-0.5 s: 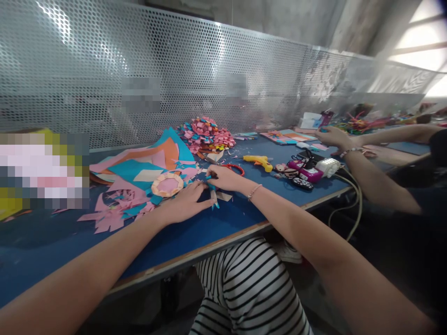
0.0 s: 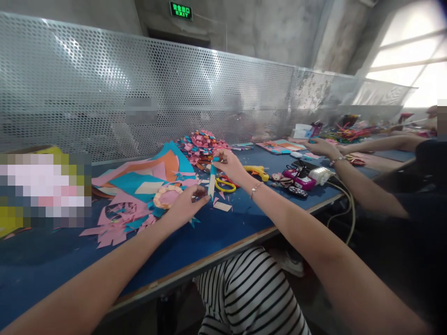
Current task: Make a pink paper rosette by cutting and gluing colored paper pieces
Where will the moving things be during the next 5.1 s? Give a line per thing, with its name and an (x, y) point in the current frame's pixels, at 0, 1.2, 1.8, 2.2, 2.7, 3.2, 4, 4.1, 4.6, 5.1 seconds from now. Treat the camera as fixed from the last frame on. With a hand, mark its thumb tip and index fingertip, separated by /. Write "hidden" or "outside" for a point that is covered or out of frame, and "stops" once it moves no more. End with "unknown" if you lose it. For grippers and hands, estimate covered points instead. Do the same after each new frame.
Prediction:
blue and cream paper ribbon strip: (212, 180) (199, 181) (182, 175) (164, 167) (160, 166) (161, 164) (161, 166) (161, 166) (166, 167) (189, 180)
scissors with red and yellow handles: (221, 183) (221, 183) (220, 181) (210, 177) (200, 180) (199, 179) (199, 178) (199, 178) (200, 178) (205, 176)
left hand: (210, 197)/(207, 195) (205, 189)/(198, 191) (192, 181)/(186, 185) (180, 175)/(174, 180) (180, 174)/(176, 178) (181, 176)/(177, 177) (179, 175)/(175, 177) (179, 175)/(175, 177) (181, 177)/(176, 178) (197, 188)/(190, 193)
right hand: (212, 164)/(215, 158) (211, 163)/(210, 152) (223, 182)/(225, 184) (201, 182)/(208, 180) (197, 191)/(205, 177) (198, 189)/(204, 177) (200, 186)/(208, 180) (199, 186)/(208, 180) (199, 186)/(206, 178) (191, 187)/(201, 178)

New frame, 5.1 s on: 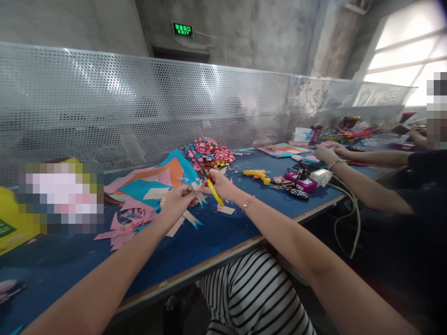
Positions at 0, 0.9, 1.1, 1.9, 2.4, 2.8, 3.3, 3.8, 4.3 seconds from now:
blue and cream paper ribbon strip: (193, 185) (197, 188) (195, 187) (172, 174) (172, 173) (173, 173) (172, 172) (194, 185) (189, 183)
left hand: (201, 193)/(195, 197) (198, 192)/(195, 193) (197, 190)/(193, 192) (184, 182)/(181, 185) (187, 182)/(183, 184) (188, 182)/(184, 184) (184, 181)/(183, 182) (198, 185)/(195, 194) (198, 190)/(192, 192)
right hand: (196, 192)/(205, 184) (200, 189)/(209, 186) (200, 187)/(209, 183) (201, 196)/(209, 188) (203, 196)/(210, 189) (203, 196)/(212, 188) (204, 195)/(212, 185) (202, 185)/(209, 181) (203, 192)/(212, 186)

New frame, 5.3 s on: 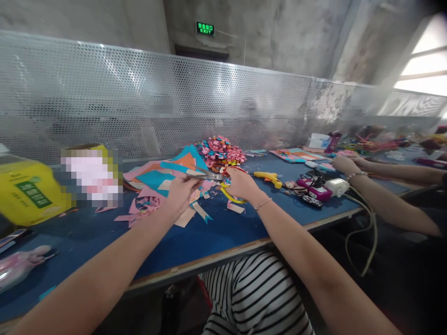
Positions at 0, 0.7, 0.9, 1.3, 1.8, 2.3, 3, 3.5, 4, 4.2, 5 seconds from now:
blue and cream paper ribbon strip: (184, 170) (186, 170) (186, 170) (187, 173) (181, 167) (181, 168) (182, 168) (185, 170) (190, 171) (202, 175) (207, 175)
scissors with red and yellow handles: (219, 178) (220, 178) (220, 178) (221, 177) (229, 178) (229, 178) (229, 180) (228, 180) (228, 176) (228, 169) (225, 172)
left hand: (203, 177)/(201, 175) (204, 178)/(200, 178) (204, 177)/(200, 178) (201, 177)/(197, 176) (196, 171)/(189, 175) (197, 171)/(191, 173) (199, 173)/(195, 174) (201, 175)/(196, 177) (206, 177)/(202, 180) (212, 181)/(206, 186) (214, 183)/(206, 182)
right hand: (218, 187)/(226, 177) (216, 187)/(223, 178) (217, 187)/(224, 178) (218, 186)/(225, 175) (228, 186)/(230, 175) (228, 189)/(228, 175) (229, 189)/(227, 175) (227, 190)/(227, 178) (225, 182)/(230, 178) (217, 181)/(223, 178) (213, 188)/(219, 183)

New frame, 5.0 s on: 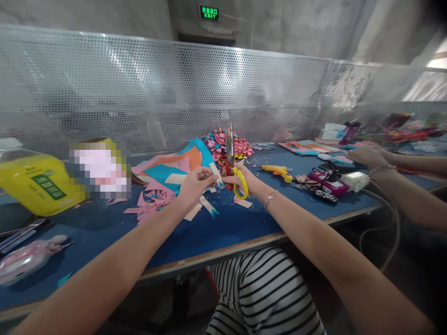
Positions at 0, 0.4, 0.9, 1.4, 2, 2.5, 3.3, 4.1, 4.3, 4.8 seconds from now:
blue and cream paper ribbon strip: (212, 167) (213, 168) (216, 160) (221, 169) (200, 170) (209, 166) (212, 171) (208, 168) stops
scissors with red and yellow handles: (232, 165) (232, 164) (230, 163) (231, 163) (238, 163) (234, 173) (226, 181) (223, 180) stops
left hand: (220, 176)/(212, 176) (220, 177)/(213, 175) (222, 178)/(217, 174) (223, 180)/(221, 173) (211, 172)/(208, 168) (208, 171)/(200, 163) (207, 167)/(194, 161) (203, 165)/(188, 162) stops
right hand: (219, 181)/(225, 176) (219, 179)/(225, 176) (217, 179)/(224, 173) (215, 175)/(222, 172) (233, 171)/(241, 164) (228, 183)/(234, 176) (221, 176)/(231, 189) (219, 180)/(228, 188) stops

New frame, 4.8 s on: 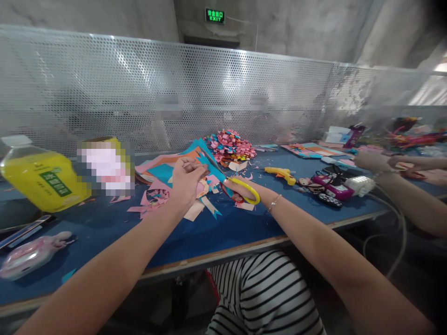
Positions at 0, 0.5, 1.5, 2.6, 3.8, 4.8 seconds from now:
blue and cream paper ribbon strip: (211, 168) (210, 167) (227, 161) (229, 171) (207, 172) (209, 171)
scissors with red and yellow handles: (225, 181) (224, 179) (250, 157) (252, 158) (235, 173) (235, 173)
left hand: (207, 166)/(193, 163) (207, 164)/(195, 162) (224, 185)/(227, 184) (225, 186)/(222, 182) (209, 171)/(209, 173) (213, 173)/(212, 176)
right hand: (220, 182)/(230, 190) (217, 185)/(232, 192) (229, 172)/(236, 167) (237, 167)/(241, 164) (228, 184)/(235, 175) (225, 181)/(239, 183)

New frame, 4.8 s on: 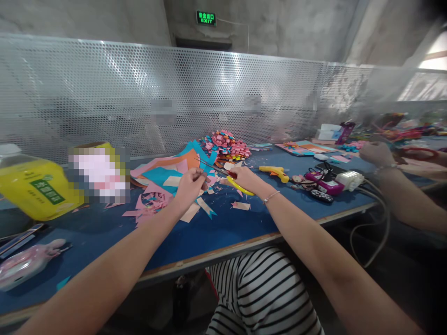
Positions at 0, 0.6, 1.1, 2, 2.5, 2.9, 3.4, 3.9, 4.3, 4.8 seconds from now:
blue and cream paper ribbon strip: (203, 173) (214, 178) (223, 198) (217, 182) (216, 179) stops
scissors with red and yellow handles: (228, 174) (236, 182) (241, 184) stops
yellow hot glue gun: (275, 171) (275, 171) (272, 169) (242, 157) stops
left hand: (207, 175)/(206, 178) (217, 181)/(213, 186) (225, 200)/(223, 200) (215, 186)/(214, 189) (215, 183)/(213, 186) stops
right hand: (219, 182)/(233, 183) (236, 186)/(241, 185) (270, 173)/(278, 167) (242, 166)/(247, 158) (244, 166)/(246, 159) (245, 166)/(246, 161) (245, 165)/(246, 159) (246, 164)/(246, 159) (246, 164)/(246, 159) (240, 165)/(246, 156)

